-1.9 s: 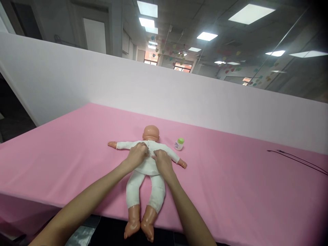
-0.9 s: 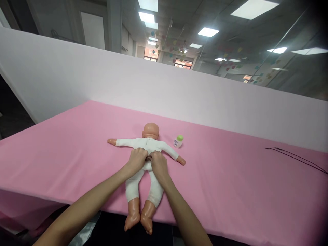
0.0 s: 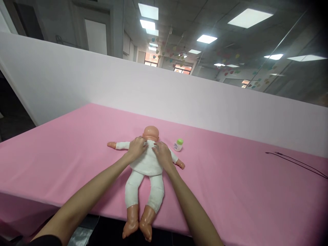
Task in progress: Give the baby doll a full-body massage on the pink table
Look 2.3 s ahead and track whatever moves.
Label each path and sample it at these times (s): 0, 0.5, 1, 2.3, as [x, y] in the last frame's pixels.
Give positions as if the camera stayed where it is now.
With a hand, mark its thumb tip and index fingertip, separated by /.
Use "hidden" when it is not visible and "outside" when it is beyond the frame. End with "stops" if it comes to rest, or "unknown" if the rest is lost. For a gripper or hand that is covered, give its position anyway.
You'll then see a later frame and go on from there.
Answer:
left hand: [146, 145]/[145, 146] [145, 145]/[145, 148] [146, 149]/[146, 154] [145, 158]/[144, 164]
right hand: [154, 148]/[154, 146] [155, 146]/[153, 149] [154, 152]/[151, 155] [151, 159]/[150, 164]

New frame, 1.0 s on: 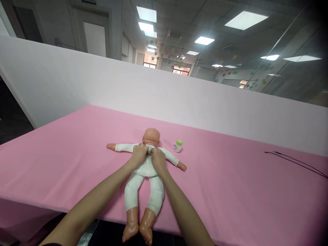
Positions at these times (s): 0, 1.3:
left hand: [145, 150]/[145, 155] [144, 159]/[144, 165]
right hand: [153, 153]/[150, 156] [151, 160]/[149, 165]

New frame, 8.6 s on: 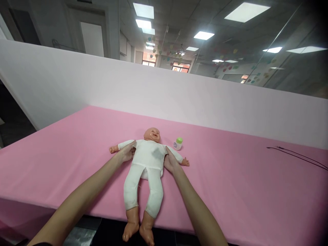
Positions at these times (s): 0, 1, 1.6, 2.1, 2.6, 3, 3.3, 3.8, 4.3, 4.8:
left hand: [139, 141]/[141, 148] [146, 142]/[150, 139] [164, 135]/[170, 138] [167, 138]/[176, 141] [154, 142]/[166, 143] [146, 142]/[157, 139] [142, 139]/[154, 135] [155, 129]/[154, 125] [150, 130]/[149, 129] [151, 131]/[150, 131]
right hand: [165, 148]/[160, 149] [179, 150]/[176, 148] [181, 143]/[178, 137] [162, 140]/[161, 131] [145, 151]/[148, 135] [140, 155]/[149, 136] [140, 158]/[148, 140] [162, 128]/[161, 128] unknown

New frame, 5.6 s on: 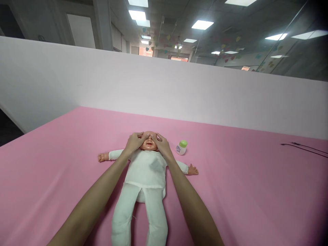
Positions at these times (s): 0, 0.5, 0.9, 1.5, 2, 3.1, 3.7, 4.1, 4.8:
left hand: [148, 133]/[147, 139] [150, 144]/[150, 132] [148, 145]/[149, 133] [150, 149]/[147, 130] [144, 142]/[145, 133] [106, 162]/[102, 157] [131, 159]/[134, 154] [126, 155]/[127, 149] [129, 159]/[132, 155]
right hand: [154, 135]/[151, 136] [150, 147]/[152, 132] [152, 149]/[154, 132] [150, 150]/[151, 131] [156, 142]/[158, 134] unknown

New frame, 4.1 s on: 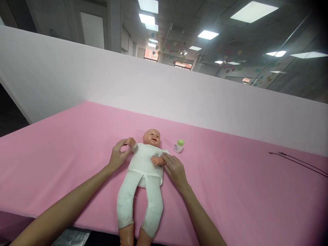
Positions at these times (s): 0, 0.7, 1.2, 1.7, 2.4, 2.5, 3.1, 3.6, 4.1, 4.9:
left hand: [131, 146]/[132, 142] [133, 150]/[136, 147] [127, 144]/[124, 144] [131, 148]/[133, 146] [127, 143]/[125, 145] [128, 144]/[127, 144] [133, 150]/[135, 147] [131, 148]/[132, 146] [131, 148]/[131, 145] [135, 156]/[141, 155]
right hand: [165, 161]/[161, 155] [167, 162]/[163, 156] [175, 156]/[176, 155] [169, 162]/[167, 154] [176, 155]/[176, 155] [175, 155]/[176, 154] [168, 160]/[168, 154] [171, 159]/[172, 154] [170, 158]/[170, 155] [164, 168]/[158, 161]

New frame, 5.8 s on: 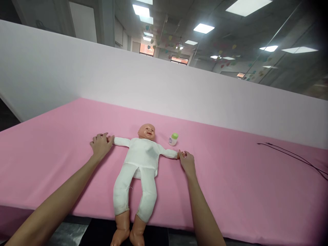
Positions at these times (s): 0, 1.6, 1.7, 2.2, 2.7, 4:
left hand: [112, 137]/[108, 135] [146, 129]/[160, 131] [143, 130]/[157, 130] [139, 142]/[141, 136] [133, 146]/[131, 136] unknown
right hand: [180, 150]/[181, 153] [144, 139]/[146, 127] [140, 141]/[145, 128] [150, 149]/[153, 141] [158, 152]/[163, 143] [174, 146]/[176, 151]

